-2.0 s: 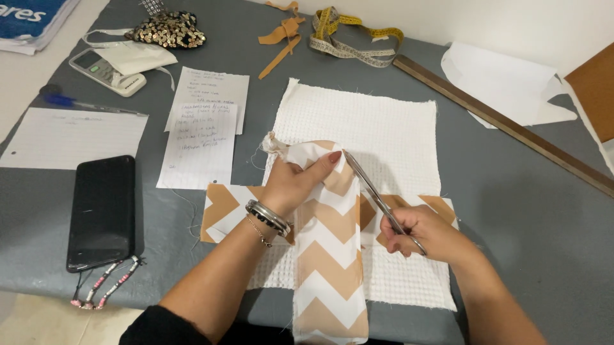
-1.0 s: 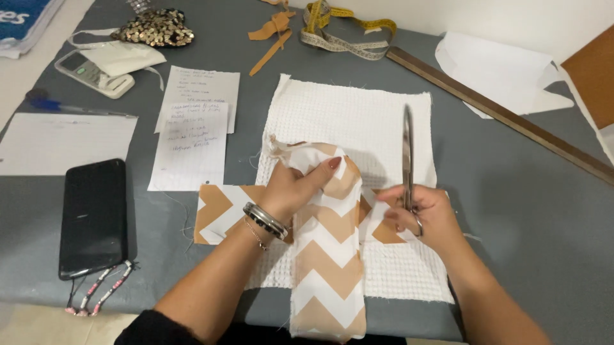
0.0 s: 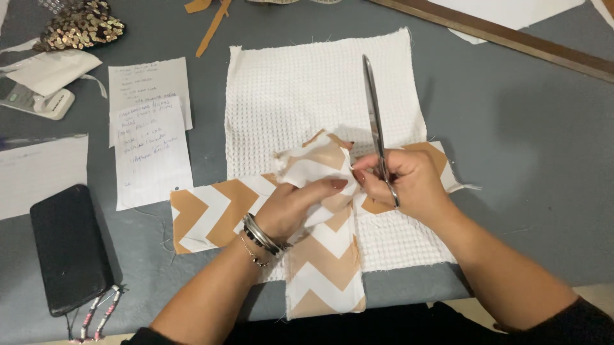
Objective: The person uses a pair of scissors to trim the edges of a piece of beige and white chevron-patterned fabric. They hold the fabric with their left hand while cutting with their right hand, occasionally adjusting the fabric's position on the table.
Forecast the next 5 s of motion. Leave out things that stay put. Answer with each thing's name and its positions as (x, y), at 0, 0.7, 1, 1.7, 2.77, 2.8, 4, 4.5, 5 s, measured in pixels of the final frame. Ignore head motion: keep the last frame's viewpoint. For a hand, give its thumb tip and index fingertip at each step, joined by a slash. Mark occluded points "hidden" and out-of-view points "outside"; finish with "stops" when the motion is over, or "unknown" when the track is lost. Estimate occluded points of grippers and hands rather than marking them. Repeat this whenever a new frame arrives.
metal scissors: (378, 139) (381, 137) (383, 132) (356, 173) (363, 166) (363, 166) (378, 142) (377, 143) (387, 134)
beige and white chevron fabric strip: (323, 224) (319, 224) (318, 222) (299, 216) (302, 216) (302, 216) (321, 226) (317, 223) (313, 217)
left hand: (353, 175)/(340, 176) (351, 164)/(335, 157) (340, 164)/(327, 151) (294, 130)/(283, 123) (293, 138)/(285, 128) (292, 140)/(284, 129) (341, 176)/(333, 152) (341, 185)/(343, 161) (320, 151)/(309, 134)
right hand: (359, 178)/(358, 170) (357, 176)/(359, 168) (357, 179)/(368, 172) (370, 235)/(373, 215) (371, 214)/(378, 206) (371, 213)/(379, 205) (360, 171)/(358, 164) (357, 179)/(355, 171) (359, 193)/(369, 176)

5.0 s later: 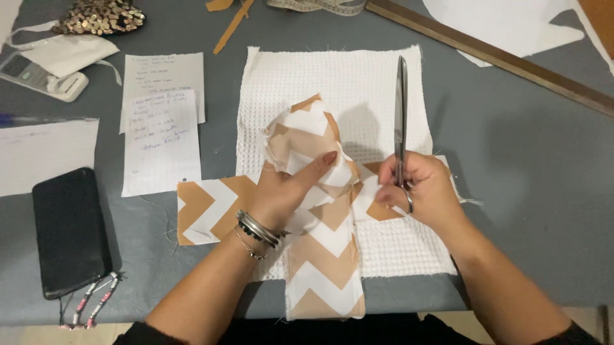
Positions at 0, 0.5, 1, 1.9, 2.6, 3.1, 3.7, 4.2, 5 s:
metal scissors: (400, 141) (365, 181) (363, 178) (367, 172) (375, 167) (384, 149) (385, 150) (394, 144) (368, 180)
beige and white chevron fabric strip: (324, 215) (306, 209) (303, 212) (309, 209) (310, 207) (329, 222) (327, 224) (326, 217) (309, 211)
left hand: (338, 151)/(326, 135) (298, 123)/(279, 109) (298, 119)/(279, 101) (303, 127)/(283, 110) (303, 128)/(285, 112) (361, 170)/(348, 143) (368, 181)/(359, 159) (341, 163)/(333, 155) (304, 134)/(290, 119)
right hand: (369, 195)/(379, 180) (374, 246)/(374, 220) (368, 237)/(376, 218) (370, 221)/(378, 212) (364, 217)/(367, 198) (364, 179)/(365, 170) (362, 181)/(364, 176) (364, 193)/(379, 188) (374, 231)/(383, 222)

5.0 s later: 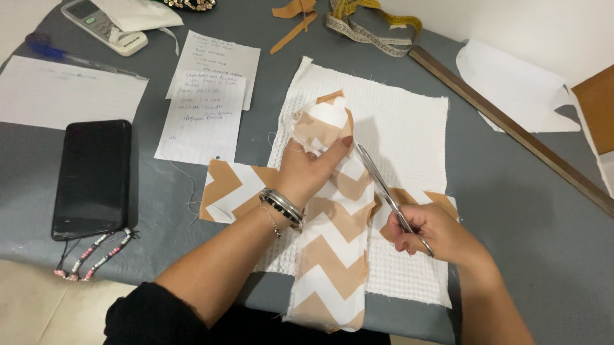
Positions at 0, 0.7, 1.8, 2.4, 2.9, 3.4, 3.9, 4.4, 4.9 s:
metal scissors: (391, 199) (392, 195) (413, 179) (417, 175) (422, 184) (386, 197) (388, 197) (387, 195) (427, 182)
beige and white chevron fabric strip: (336, 214) (338, 214) (361, 229) (361, 227) (344, 217) (336, 214) (337, 214) (339, 215) (342, 220)
left hand: (352, 142)/(338, 126) (355, 143)/(342, 128) (406, 192)/(393, 190) (398, 187)/(388, 186) (360, 157)/(347, 157) (353, 134)/(335, 136) (354, 136)/(337, 133) (360, 133)/(339, 132) (369, 160)/(357, 153)
right hand: (388, 247)/(396, 242) (389, 238)/(397, 234) (394, 200)/(399, 192) (391, 202)/(393, 195) (424, 244)/(397, 214) (387, 256)/(387, 239) (386, 253)/(390, 239) (379, 243)/(388, 236) (392, 216)/(395, 198)

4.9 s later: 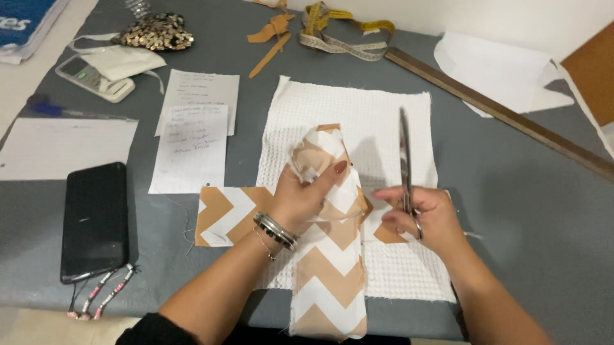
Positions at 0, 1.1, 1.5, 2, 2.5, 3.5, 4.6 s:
metal scissors: (407, 180) (387, 183) (392, 178) (398, 173) (370, 204) (374, 198) (374, 196)
beige and white chevron fabric strip: (329, 229) (353, 241) (348, 241) (344, 237) (327, 224) stops
left hand: (347, 167)/(336, 162) (392, 196)/(379, 197) (387, 197)/(364, 194) (382, 187)/(354, 182) (337, 148)/(322, 143) (352, 145)/(317, 147) (343, 149)/(321, 145)
right hand: (377, 218)/(379, 199) (378, 207)/(381, 202) (378, 203)/(381, 198) (379, 205)/(383, 201) (374, 264)/(378, 242) (370, 247)/(382, 238) (368, 243)/(382, 238)

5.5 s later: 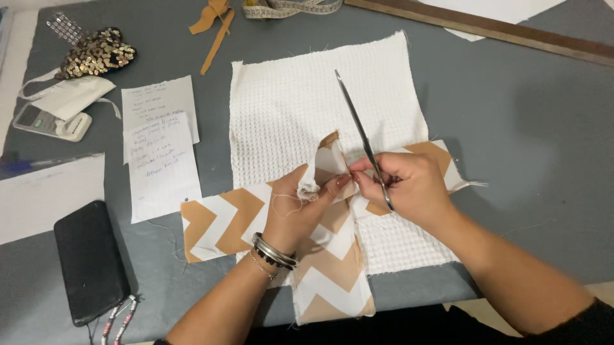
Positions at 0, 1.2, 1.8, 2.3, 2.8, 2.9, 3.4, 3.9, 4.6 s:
metal scissors: (367, 147) (364, 147) (362, 183) (363, 183) (362, 180) (362, 179) (363, 176) (387, 139) (350, 168)
beige and white chevron fabric strip: (328, 231) (325, 231) (307, 226) (306, 226) (306, 226) (307, 227) (305, 226) (309, 229) (328, 236)
left hand: (349, 181)/(338, 171) (337, 183)/(329, 188) (290, 150)/(290, 166) (286, 145)/(284, 162) (288, 145)/(286, 164) (286, 145)/(286, 162) (287, 144)/(281, 165) (316, 165)/(310, 169) (350, 186)/(344, 179)
right hand: (358, 178)/(359, 168) (353, 180)/(355, 176) (391, 251)/(382, 221) (386, 242)/(391, 216) (376, 231)/(388, 218) (374, 227)/(386, 216) (377, 223)/(386, 214) (365, 189)/(365, 169) (352, 187)/(365, 186)

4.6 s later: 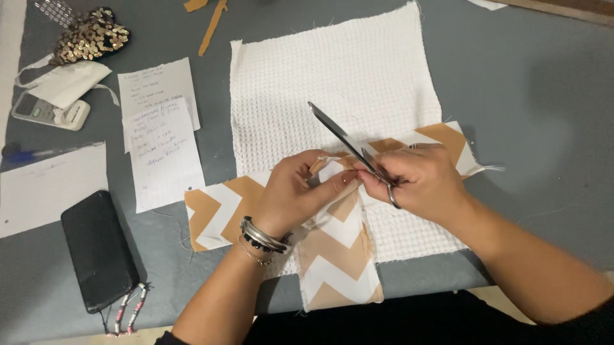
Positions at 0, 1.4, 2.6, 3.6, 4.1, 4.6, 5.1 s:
metal scissors: (358, 153) (378, 154) (366, 164) (375, 151) (368, 153) (382, 128) (391, 124)
beige and white chevron fabric strip: (335, 226) (314, 217) (311, 214) (328, 226) (332, 224) (334, 220) (332, 217)
left hand: (358, 173)/(351, 166) (300, 138)/(298, 155) (283, 126)/(284, 150) (347, 173)/(344, 176) (353, 172)/(352, 172) (347, 174)/(352, 161) (328, 152)/(327, 161)
right hand: (360, 173)/(374, 172) (390, 240)/(383, 192) (375, 213)/(388, 199) (360, 175)/(373, 173) (365, 172)/(380, 175) (365, 172)/(368, 167) (374, 196)/(382, 177)

